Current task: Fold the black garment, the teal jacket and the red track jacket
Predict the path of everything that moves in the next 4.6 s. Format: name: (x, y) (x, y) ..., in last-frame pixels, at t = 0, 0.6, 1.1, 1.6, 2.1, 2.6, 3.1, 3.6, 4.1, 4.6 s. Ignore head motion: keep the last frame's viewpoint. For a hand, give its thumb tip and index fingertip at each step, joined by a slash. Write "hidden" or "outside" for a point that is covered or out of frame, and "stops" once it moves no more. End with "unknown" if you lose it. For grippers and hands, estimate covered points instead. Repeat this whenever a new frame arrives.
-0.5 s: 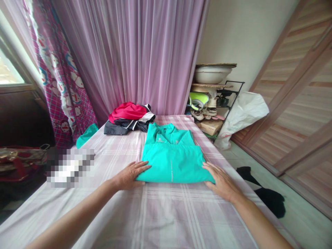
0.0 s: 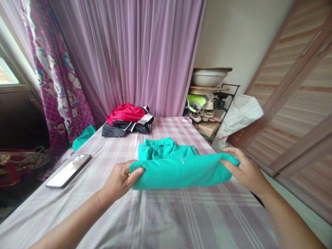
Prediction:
teal jacket: (179, 166) (166, 156) (167, 157) (167, 159) (167, 160) (168, 162) (169, 161) (168, 156) stops
left hand: (143, 167)/(139, 175) (149, 147)/(144, 138) (156, 141)/(154, 137) (162, 146)/(161, 141) (156, 147)/(152, 141) (152, 151)/(148, 143) (153, 150)/(149, 143) (139, 159)/(141, 155) (139, 175)/(140, 172) (139, 177)/(141, 171)
right hand: (221, 158)/(220, 150) (186, 143)/(189, 139) (174, 135)/(175, 130) (165, 142)/(166, 139) (175, 143)/(176, 140) (176, 144)/(176, 141) (177, 144)/(177, 141) (183, 151)/(184, 147) (187, 154)/(187, 151) (187, 155)/(187, 151)

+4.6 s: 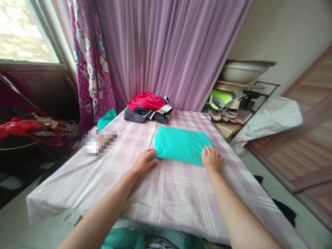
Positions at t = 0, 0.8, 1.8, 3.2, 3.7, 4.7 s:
teal jacket: (184, 146) (184, 146) (180, 147) (182, 148) (168, 142) (164, 154)
left hand: (157, 160)/(158, 155) (158, 157)/(158, 144) (159, 149)/(159, 143) (161, 144)/(156, 136) (144, 135)/(141, 124) (161, 137)/(160, 132)
right hand: (205, 149)/(204, 146) (205, 149)/(204, 146) (204, 149)/(205, 146) (207, 149)/(210, 148) (195, 147)/(195, 146) (169, 137)/(171, 134)

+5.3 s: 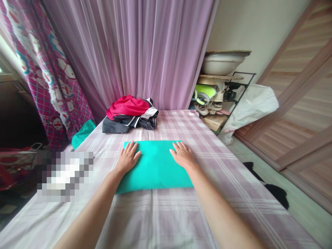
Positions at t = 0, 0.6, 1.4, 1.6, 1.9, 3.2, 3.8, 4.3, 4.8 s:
left hand: (139, 152)/(137, 144) (119, 168)/(120, 161) (118, 172)/(121, 168) (120, 172)/(121, 168) (120, 174)/(121, 172) (140, 162)/(138, 153) (130, 174)/(130, 164) stops
right hand: (171, 150)/(173, 144) (194, 160)/(194, 156) (191, 162)/(190, 165) (191, 162)/(191, 165) (191, 164)/(192, 169) (181, 169)/(178, 161) stops

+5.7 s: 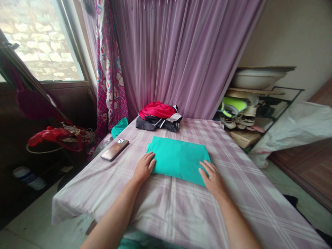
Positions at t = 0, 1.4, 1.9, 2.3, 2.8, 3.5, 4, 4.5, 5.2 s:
left hand: (155, 160)/(156, 154) (150, 158)/(148, 156) (148, 157)/(147, 158) (150, 157)/(147, 158) (150, 156)/(147, 162) (168, 139)/(167, 134) (168, 145)/(167, 141) (169, 147)/(169, 143) (170, 147)/(170, 143)
right hand: (200, 169)/(198, 162) (207, 167)/(208, 164) (209, 167)/(209, 166) (211, 168)/(212, 168) (212, 168)/(211, 167) (187, 137)/(188, 132) (174, 145)/(175, 142) stops

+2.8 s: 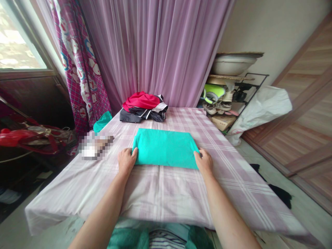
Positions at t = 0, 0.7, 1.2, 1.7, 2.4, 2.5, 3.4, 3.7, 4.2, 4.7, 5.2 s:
left hand: (136, 148)/(135, 154) (154, 130)/(153, 125) (155, 136)/(154, 132) (156, 137)/(156, 134) (157, 137)/(157, 133) (157, 137)/(156, 133) (150, 132)/(149, 131) (145, 124)/(142, 126) (155, 139)/(153, 133) (155, 138)/(154, 132) (156, 137)/(155, 134)
right hand: (196, 152)/(195, 151) (172, 126)/(172, 120) (161, 135)/(161, 132) (160, 137)/(160, 133) (161, 137)/(161, 133) (161, 137)/(161, 133) (177, 130)/(178, 130) (178, 127)/(180, 130) (179, 130)/(181, 130) (170, 136)/(173, 133) (176, 141)/(178, 136)

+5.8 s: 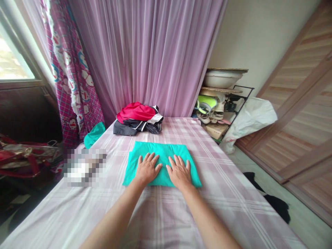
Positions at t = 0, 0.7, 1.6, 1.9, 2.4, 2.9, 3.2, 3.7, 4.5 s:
left hand: (161, 164)/(159, 156) (134, 167)/(134, 160) (132, 167)/(131, 162) (132, 167)/(131, 163) (131, 167)/(130, 161) (131, 167)/(130, 160) stops

